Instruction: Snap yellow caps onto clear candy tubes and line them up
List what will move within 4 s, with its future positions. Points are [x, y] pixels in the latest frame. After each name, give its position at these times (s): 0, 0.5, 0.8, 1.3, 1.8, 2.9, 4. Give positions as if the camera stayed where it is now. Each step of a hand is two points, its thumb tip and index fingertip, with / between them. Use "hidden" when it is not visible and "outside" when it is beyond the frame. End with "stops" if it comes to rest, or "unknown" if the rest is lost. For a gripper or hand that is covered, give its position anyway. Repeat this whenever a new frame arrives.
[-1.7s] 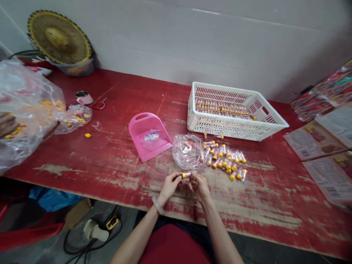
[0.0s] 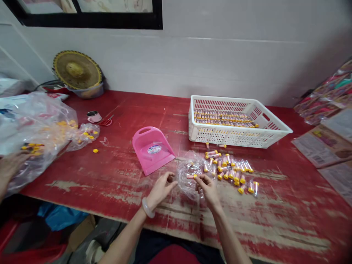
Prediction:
yellow-capped candy tube: [192, 176] [186, 185] [185, 185] [179, 185] [178, 188] [179, 184] [180, 189]
left hand: [175, 180]/[174, 174] [183, 189]/[181, 180] [179, 186]/[177, 183] [175, 184]/[174, 182] [178, 189]/[177, 187] [182, 186]/[180, 186] [175, 195]/[179, 186]
right hand: [196, 177]/[196, 180] [191, 184]/[188, 184] [189, 187]/[185, 186] [186, 195]/[184, 192] [193, 194]/[190, 192] [197, 194]/[194, 193] [179, 192]/[178, 186]

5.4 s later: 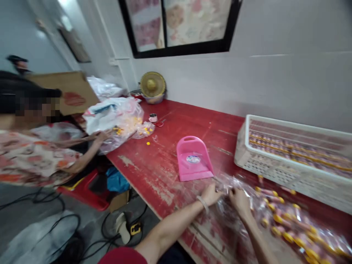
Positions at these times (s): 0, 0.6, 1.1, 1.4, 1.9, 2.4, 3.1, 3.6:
small clear plastic bag: [234, 199] [228, 202] [152, 153] [134, 144] stops
yellow-capped candy tube: hidden hidden [224, 203] [223, 206] [222, 210] [225, 209] [214, 203] [208, 201]
left hand: [224, 192]/[219, 186] [209, 191]/[209, 189] [139, 159]/[139, 159] [126, 151]/[117, 152] [182, 169]/[183, 163] [198, 179]/[196, 174] [208, 200]/[203, 192] [211, 205]/[212, 198]
right hand: [228, 188]/[227, 192] [218, 192]/[217, 195] [229, 209]/[230, 206] unknown

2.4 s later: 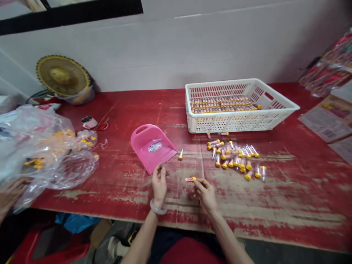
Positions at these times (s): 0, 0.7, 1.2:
yellow-capped candy tube: [191, 179] [182, 179] [179, 179]
left hand: [162, 168]/[161, 163] [177, 180]/[172, 175] [182, 182]/[181, 175]
right hand: [195, 180]/[194, 182] [188, 181]/[186, 181] [192, 180]/[191, 177]

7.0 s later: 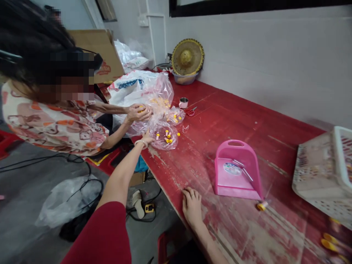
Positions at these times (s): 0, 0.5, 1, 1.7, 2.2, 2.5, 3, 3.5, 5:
small clear plastic bag: [164, 136] [175, 160] [193, 199] [305, 238] [307, 236] stops
yellow-capped candy tube: [263, 206] [263, 206] [263, 206] [263, 206] [264, 198] hidden hidden hidden hidden
clear empty tube: [247, 175] [247, 175] [247, 175] hidden hidden hidden hidden [236, 170] hidden
right hand: [186, 197]/[181, 192] [186, 197]/[181, 191] [223, 242]/[223, 227] outside outside/[297, 257] outside/[298, 255] outside/[307, 263] outside outside

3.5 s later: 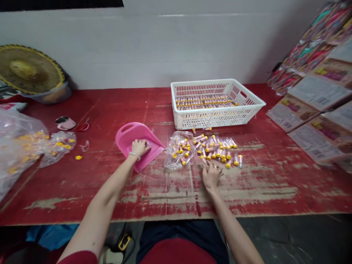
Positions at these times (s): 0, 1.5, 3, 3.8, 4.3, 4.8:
pink plastic dustpan: [139, 145] [139, 145] [139, 145] [139, 145] [105, 157] [43, 177]
clear empty tube: [146, 146] hidden hidden hidden [163, 171] [163, 171]
left hand: [150, 146]/[146, 145] [176, 183]/[177, 178] [180, 178]/[178, 174] [168, 181]/[169, 173] [89, 174]/[95, 176] [113, 174]/[96, 173]
right hand: [205, 162]/[206, 159] [187, 178]/[187, 175] [190, 182]/[188, 177] [178, 180]/[176, 175] [177, 186]/[179, 173] [181, 181]/[188, 166]

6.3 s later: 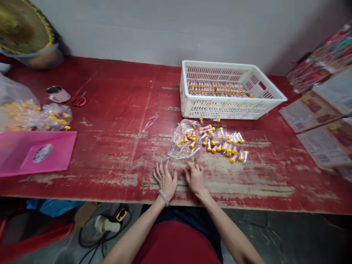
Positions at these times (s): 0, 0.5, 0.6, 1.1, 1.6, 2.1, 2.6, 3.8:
yellow-capped candy tube: hidden [191, 173] [190, 170] [187, 169] [190, 166] [193, 162] [196, 159] hidden
left hand: [174, 172]/[167, 161] [174, 172]/[167, 161] [174, 172]/[168, 161] [174, 172]/[168, 161] [173, 170]/[167, 161] [173, 170]/[167, 160] [174, 171]/[167, 161] [161, 164]/[161, 159]
right hand: [186, 169]/[186, 163] [192, 163]/[196, 167] [191, 163]/[193, 164] [188, 160]/[190, 166] [184, 165]/[185, 169] [183, 162]/[186, 167] [203, 148]/[201, 157] [178, 143]/[179, 141]

